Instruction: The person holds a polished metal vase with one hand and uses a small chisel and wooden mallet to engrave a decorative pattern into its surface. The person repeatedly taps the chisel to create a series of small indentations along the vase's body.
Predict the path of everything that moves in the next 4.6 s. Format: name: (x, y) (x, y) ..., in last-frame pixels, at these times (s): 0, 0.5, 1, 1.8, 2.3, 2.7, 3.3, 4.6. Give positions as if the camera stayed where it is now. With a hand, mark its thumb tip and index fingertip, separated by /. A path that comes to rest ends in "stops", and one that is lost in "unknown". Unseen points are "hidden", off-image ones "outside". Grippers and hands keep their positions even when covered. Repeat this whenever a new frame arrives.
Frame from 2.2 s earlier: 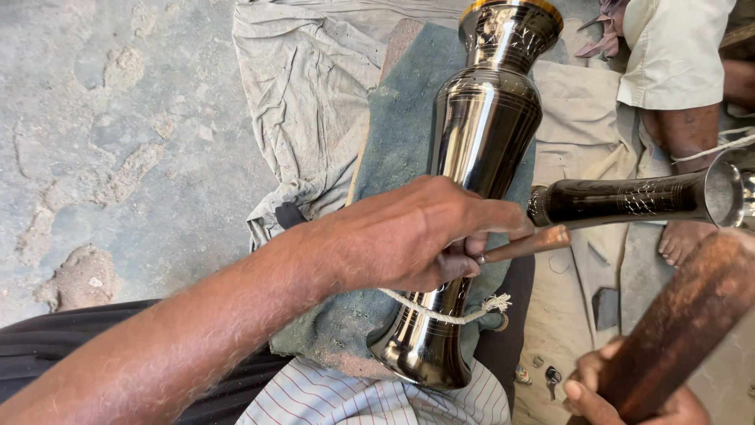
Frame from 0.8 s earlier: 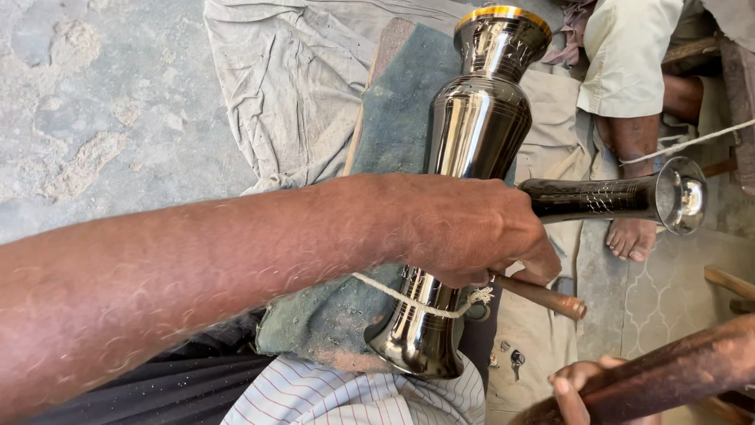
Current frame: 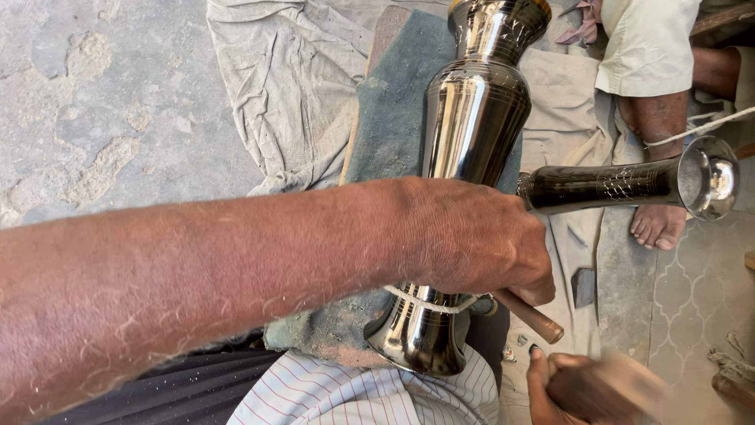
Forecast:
small chisel with brown handle: (527, 314) (530, 272) (512, 231) (440, 202) (518, 246) (519, 272) (536, 256) (509, 230)
wooden stick mallet: (602, 392) (666, 391) (701, 321) (577, 169) (730, 314) (733, 379) (730, 396) (688, 358)
left hand: (513, 289)/(508, 289) (500, 239)/(546, 246) (458, 245)/(503, 223) (446, 240)/(446, 189) (467, 256)/(522, 226) (480, 247)/(525, 255) (490, 243)/(550, 238) (462, 243)/(507, 217)
right hand: (537, 362)/(551, 367) (590, 349)/(612, 340) (625, 319)/(648, 308) (629, 209)/(629, 172) (637, 341)/(673, 352) (630, 358)/(648, 377) (631, 341)/(648, 345) (638, 309)/(656, 323)

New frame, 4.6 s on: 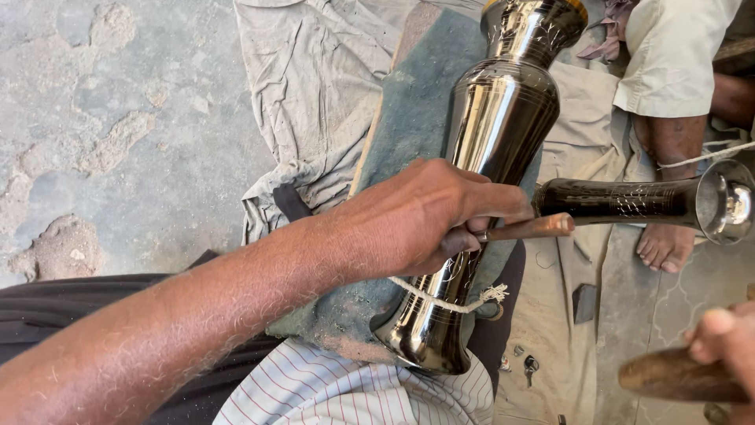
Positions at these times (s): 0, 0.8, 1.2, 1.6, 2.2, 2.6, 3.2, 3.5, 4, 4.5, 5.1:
small chisel with brown handle: (527, 229) (459, 183) (502, 203) (519, 213) (523, 267) (467, 178) (457, 172) (434, 172) (421, 176) (442, 172) (435, 165)
wooden stick mallet: (690, 378) (609, 49) (738, 287) outside outside (750, 395) outside (612, 100) (570, 53) (598, 47) (635, 39)
left hand: (478, 239)/(526, 215) (458, 230)/(453, 188) (475, 238)/(507, 184) (470, 240)/(522, 192) (483, 235)/(541, 253) (460, 215)/(477, 173) (452, 222)/(453, 163) (447, 218)/(436, 175) (445, 220)/(424, 195) (446, 226)/(443, 167) (449, 219)/(443, 172)
right hand: (642, 325)/(660, 341) (609, 147)/(635, 134) (648, 216)/(671, 199) (701, 303)/(736, 303) (646, 334)/(674, 303) (706, 317)/(729, 279) (664, 227)/(665, 176) (655, 113)/(644, 65) (642, 100)/(628, 50) (685, 143)/(673, 90) (680, 136)/(669, 81)

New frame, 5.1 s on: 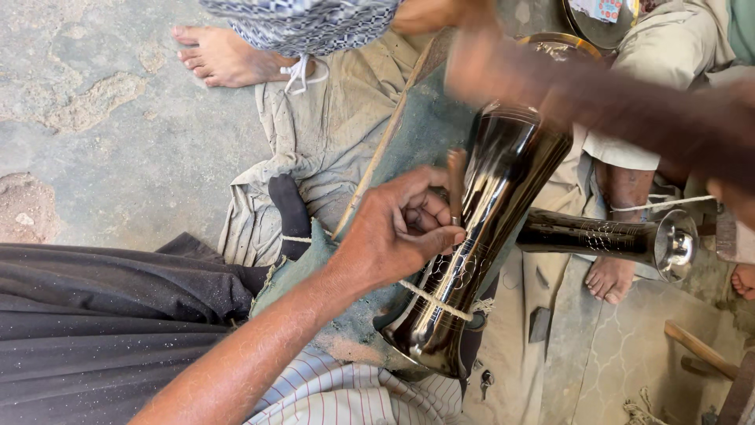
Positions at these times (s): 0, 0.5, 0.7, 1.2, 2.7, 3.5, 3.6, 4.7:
small chisel with brown handle: (455, 187) (470, 194) (464, 201) (508, 260) (531, 333) (525, 278) (524, 284) (467, 251)
wooden stick mallet: (619, 109) (746, 79) (603, 213) (501, 311) (531, 423) (575, 368) (565, 381) (615, 216)
left hand: (461, 236)/(461, 194) (462, 243)/(475, 196) (458, 241)/(466, 197) (485, 290)/(518, 256) (529, 312)/(544, 318) (493, 291)/(531, 270) (489, 293)/(523, 274) (471, 286)/(470, 237)
right hand: (645, 193)/(640, 147) (625, 169)/(623, 120) (616, 248)/(622, 196) (469, 342)/(479, 319) (493, 389)/(504, 392) (538, 371)/(561, 342) (547, 370)/(557, 337) (573, 278)/(590, 253)

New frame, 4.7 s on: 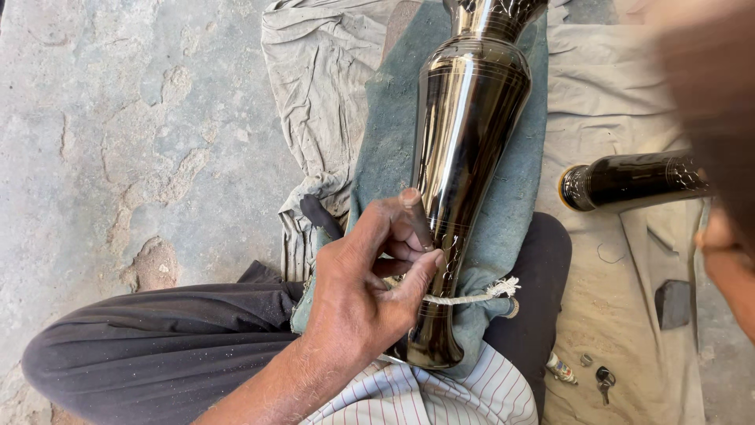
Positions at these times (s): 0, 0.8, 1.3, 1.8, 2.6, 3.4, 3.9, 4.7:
small chisel with brown handle: (419, 220) (467, 221) (520, 257) (521, 316) (489, 307) (542, 269) (532, 312) (518, 249)
wooden stick mallet: (717, 118) (600, 201) (640, 300) (668, 415) outside (637, 345) (578, 367) (617, 293)
left hand: (435, 259)/(418, 203) (447, 265)/(460, 212) (459, 263)/(515, 234) (497, 287)/(547, 298) (451, 288)/(502, 289) (509, 257)/(556, 250) (521, 276)/(513, 289) (479, 238)/(523, 226)
right hand: (671, 225)/(689, 183) (646, 240)/(650, 212) (608, 339)/(624, 321) (565, 368)/(593, 365) (659, 382)/(682, 367) (538, 370)/(572, 351) (517, 364)/(529, 375) (599, 348)/(617, 329)

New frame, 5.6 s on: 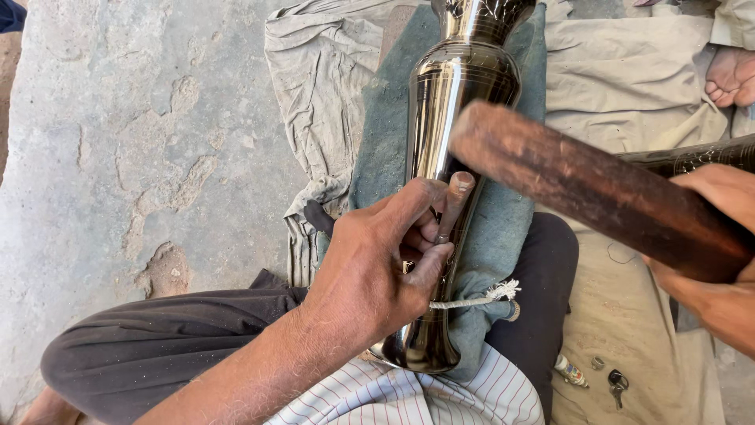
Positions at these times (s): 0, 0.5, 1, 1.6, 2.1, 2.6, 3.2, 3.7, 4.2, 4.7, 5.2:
small chisel with brown handle: (452, 209) (489, 217) (513, 265) (516, 244) (513, 251) (511, 272) (479, 206) (459, 184) (482, 199) (444, 173) (408, 173)
wooden stick mallet: (602, 192) (599, 215) (604, 308) (657, 369) (628, 337) (651, 364) (682, 223) (749, 70) outside (662, 84) (593, 70)
left hand: (446, 254)/(449, 210) (446, 255)/(479, 214) (467, 264)/(519, 243) (461, 238)/(517, 235) (463, 249)/(535, 232) (492, 244)/(529, 256) (428, 233)/(471, 198) (431, 225)/(454, 177) (430, 229)/(484, 185) (423, 217)/(439, 167) (426, 217)/(410, 178)
right hand: (644, 251)/(656, 228) (616, 275)/(631, 257) (581, 339)/(605, 330) (571, 360)/(585, 353) (543, 370)/(570, 353) (562, 363)/(577, 374) (638, 309)/(656, 290) (669, 276)/(695, 247) (695, 287)/(691, 275) (714, 214)/(703, 177) (698, 126)/(680, 85)

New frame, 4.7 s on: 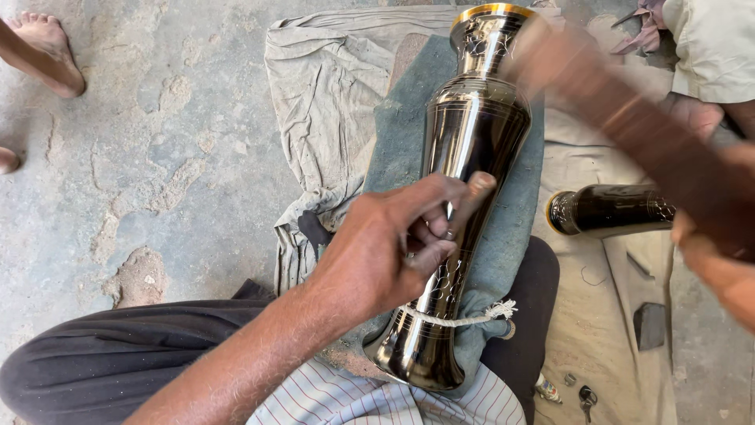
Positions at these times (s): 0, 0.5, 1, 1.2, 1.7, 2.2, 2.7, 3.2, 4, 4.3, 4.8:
small chisel with brown handle: (467, 205) (435, 204) (481, 210) (501, 218) (443, 217) (446, 215) (466, 216) (512, 240) (291, 259) (399, 278) (427, 253)
wooden stick mallet: (643, 136) (592, 120) (613, 197) (643, 225) (622, 191) (595, 144) (651, 133) (695, 185) (544, 340) (561, 319) (715, 221)
left hand: (443, 244)/(465, 200) (448, 245)/(438, 209) (447, 253)/(478, 203) (460, 252)/(495, 217) (447, 256)/(450, 219) (454, 258)/(448, 211) (457, 261)/(465, 212) (466, 267)/(507, 232) (314, 288)/(300, 254) (406, 302)/(399, 254) (450, 283)/(433, 248)
right hand: (684, 252)/(675, 219) (678, 177)/(666, 142) (671, 232)/(662, 202) (672, 259)/(665, 231) (681, 261)/(676, 233) (677, 171)/(663, 141) (658, 208)/(650, 162) (629, 282)/(630, 243) (509, 388)/(520, 355) (523, 367)/(534, 330) (634, 306)/(649, 277)

